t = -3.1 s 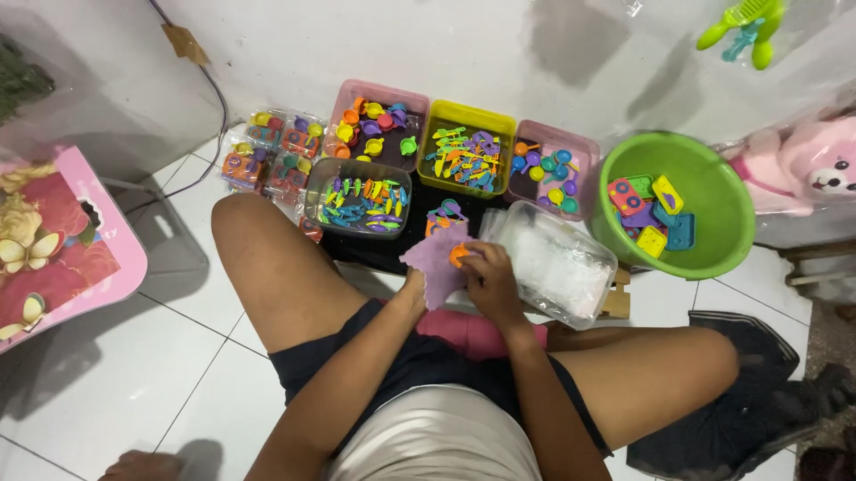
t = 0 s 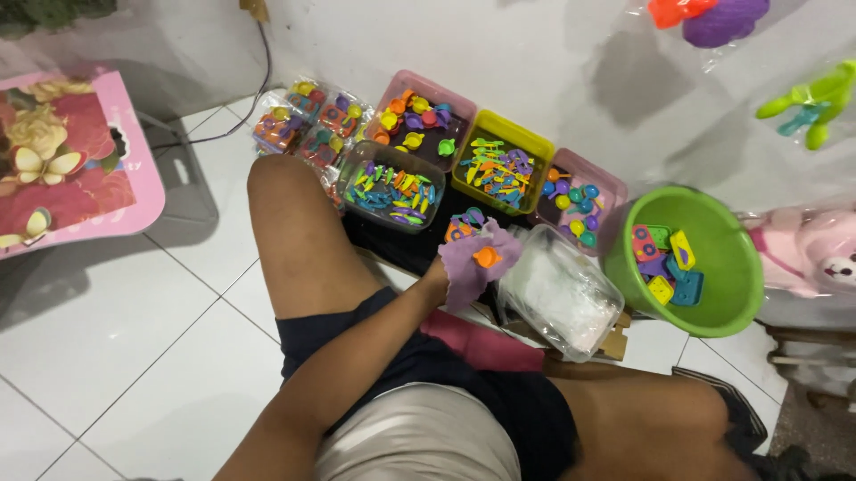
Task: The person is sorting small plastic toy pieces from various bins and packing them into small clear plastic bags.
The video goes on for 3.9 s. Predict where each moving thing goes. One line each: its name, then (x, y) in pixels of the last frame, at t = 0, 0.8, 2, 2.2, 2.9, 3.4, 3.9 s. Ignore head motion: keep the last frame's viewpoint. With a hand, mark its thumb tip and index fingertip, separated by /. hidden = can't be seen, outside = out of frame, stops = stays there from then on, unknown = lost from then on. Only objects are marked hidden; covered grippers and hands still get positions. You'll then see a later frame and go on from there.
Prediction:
purple cloth: (472, 267) (476, 278) (474, 282) (470, 293) (489, 265) (501, 265) (494, 273)
small orange toy pot: (487, 257) (490, 274) (497, 278) (490, 275) (484, 267) (492, 268) (493, 267)
left hand: (482, 267)/(490, 246) (485, 260)/(489, 257) (477, 238)/(494, 256) (483, 258)/(486, 268) (482, 257)/(484, 249) (495, 265)/(494, 253) (491, 265)/(494, 256)
right hand: (565, 391)/(569, 379) (487, 285)/(486, 285) (494, 284)/(495, 269) (487, 285)/(496, 263) (484, 286)/(493, 266) (484, 290)/(490, 282) (492, 286)/(492, 279)

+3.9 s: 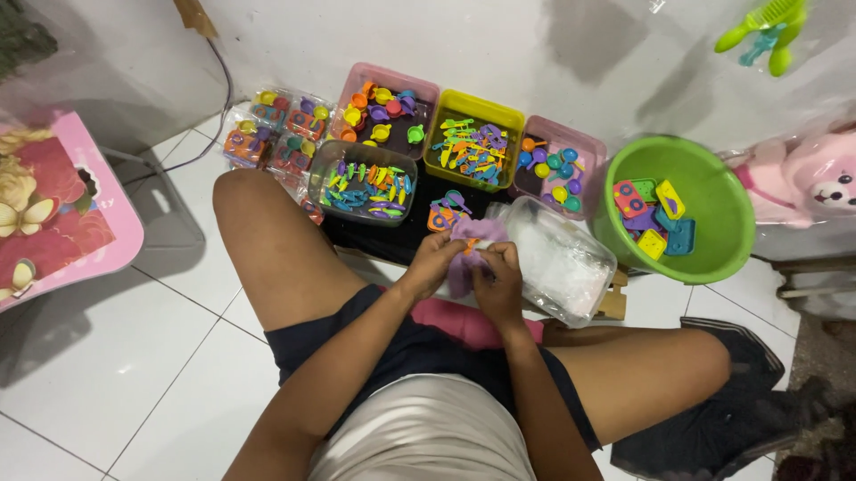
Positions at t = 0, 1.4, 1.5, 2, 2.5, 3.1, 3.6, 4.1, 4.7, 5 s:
purple cloth: (472, 250) (463, 256) (467, 255) (467, 257) (473, 263) (474, 252) (477, 256) (496, 259) (495, 253) (479, 246)
left hand: (469, 242)/(471, 233) (467, 235)/(464, 230) (472, 241)/(472, 238) (470, 242)/(471, 238) (452, 220)/(462, 231) (463, 232)/(469, 251) (471, 238)/(473, 246) (471, 261)/(488, 229) (471, 249)/(468, 228) (463, 242)/(467, 223)
right hand: (472, 263)/(470, 256) (474, 261)/(476, 254) (472, 260)/(476, 256) (475, 260)/(475, 254) (493, 259)/(484, 250) (460, 268)/(468, 275) (465, 272)/(469, 264) (482, 255)/(488, 250) (489, 252)/(490, 249) (469, 259)/(475, 232)

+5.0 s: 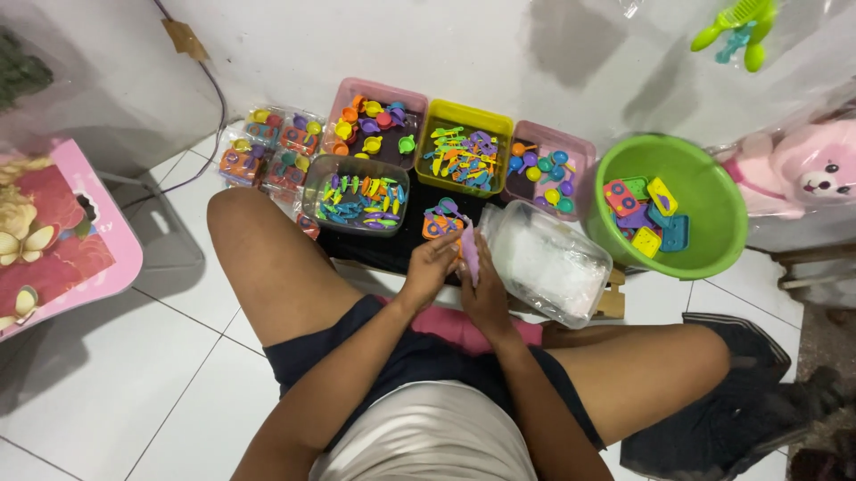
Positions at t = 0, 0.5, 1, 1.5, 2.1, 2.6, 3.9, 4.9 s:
purple cloth: (471, 253) (470, 256) (476, 250) (483, 253) (486, 262) (459, 266) (477, 264) (472, 269)
small orange toy pot: (460, 246) (461, 254) (461, 262) (465, 266) (470, 256) hidden (459, 252) (468, 252)
left hand: (455, 249)/(459, 231) (462, 249)/(458, 227) (466, 269)/(474, 236) (481, 275)/(475, 251) (472, 258)/(478, 247) (458, 253)/(458, 272) (458, 241)/(454, 244) (468, 251)/(465, 251)
right hand: (461, 266)/(466, 239) (464, 266)/(468, 250) (474, 268)/(471, 251) (483, 256)/(471, 257) (477, 261)/(469, 266) (453, 279)/(453, 266) (474, 266)/(469, 266) (487, 266)/(482, 267)

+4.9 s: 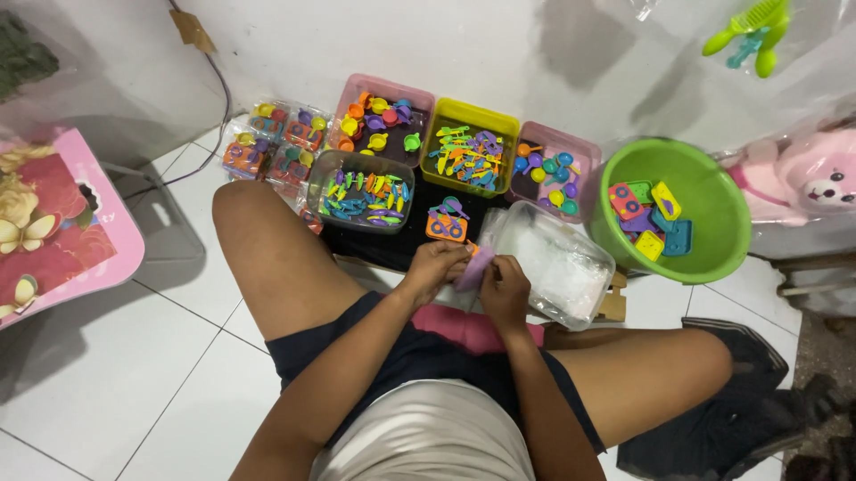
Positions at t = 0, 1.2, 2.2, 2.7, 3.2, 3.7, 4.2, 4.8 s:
left hand: (473, 249)/(469, 249) (471, 269)/(487, 251) (474, 283)/(480, 255) (482, 270)/(484, 245) (482, 277)/(485, 251) (477, 271)/(484, 244) (478, 260)/(473, 253) (475, 257)/(472, 251)
right hand: (491, 265)/(486, 266) (491, 263)/(488, 262) (486, 267)/(494, 265) (490, 269)/(495, 253) (490, 270)/(493, 255) (488, 271)/(492, 245) (485, 274)/(485, 248) (473, 275)/(483, 248)

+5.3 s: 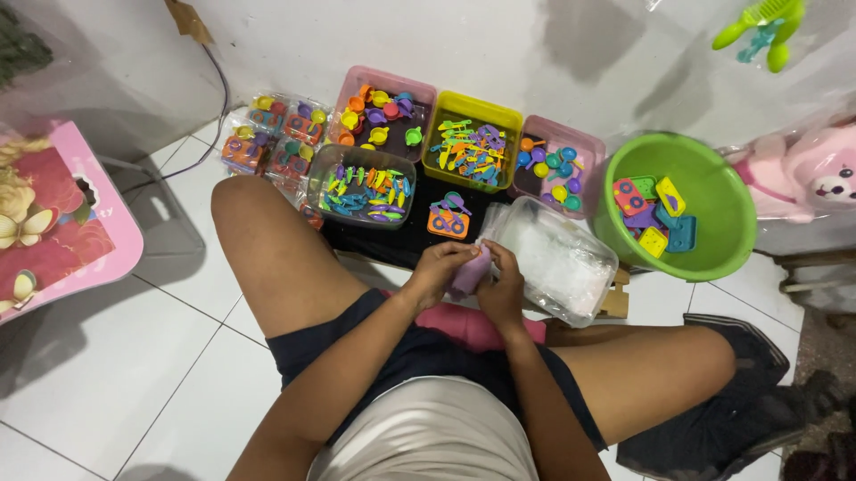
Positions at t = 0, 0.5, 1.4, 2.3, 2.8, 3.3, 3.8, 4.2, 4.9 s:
purple cloth: (472, 270) (475, 260) (502, 253) (475, 224) (424, 176) (301, 104) (298, 103) (318, 112) (458, 244)
small orange toy pot: (476, 249) (476, 250) (463, 224) hidden hidden (455, 207) stops
small blue toy utensil: hidden hidden hidden hidden hidden hidden hidden (396, 163) (459, 244)
left hand: (478, 251)/(475, 250) (483, 258)/(474, 244) (471, 234)/(463, 212) (455, 197)/(472, 201) (395, 137)/(409, 147) (280, 100)/(292, 100) (283, 100)/(292, 100) (291, 101)/(308, 101) (437, 225)/(455, 232)
right hand: (485, 274)/(484, 242) (480, 265)/(484, 245) (537, 252)/(530, 241) (534, 214)/(511, 197) (444, 155)/(453, 104) (346, 195)/(346, 184) (352, 178)/(354, 175) (389, 163)/(398, 159) (461, 250)/(461, 245)

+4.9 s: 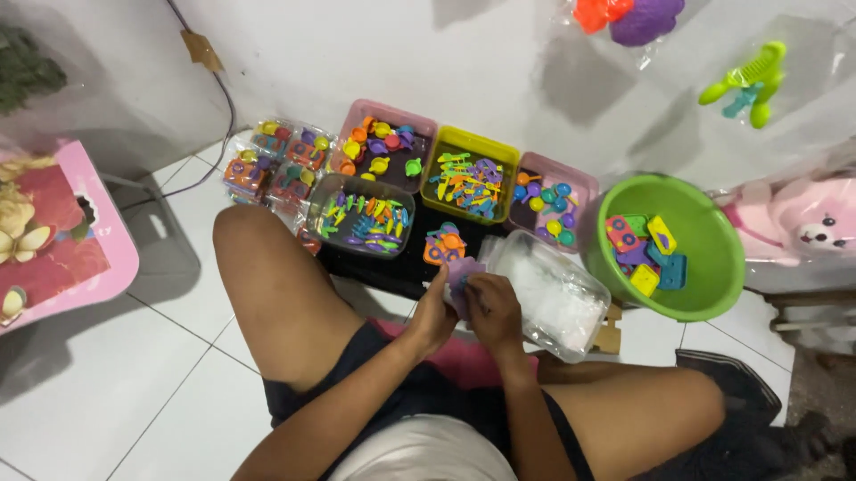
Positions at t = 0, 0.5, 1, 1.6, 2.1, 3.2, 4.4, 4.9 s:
purple cloth: (461, 281) (470, 286) (467, 299) (467, 287) (470, 294) (466, 281) (464, 281) (466, 290)
small blue toy utensil: (463, 282) hidden hidden hidden hidden (464, 306) (460, 301) (474, 294)
left hand: (441, 263)/(459, 268) (453, 268)/(462, 275) (458, 268)/(461, 273) (450, 274)/(471, 279) (456, 287)/(473, 290) (445, 276)/(461, 277) stops
right hand: (465, 288)/(465, 283) (469, 306)/(463, 301) (483, 302)/(476, 297) (469, 307)/(463, 304) (484, 298)/(478, 298) (470, 301)/(463, 297) (468, 300)/(463, 298) (475, 296)/(474, 294)

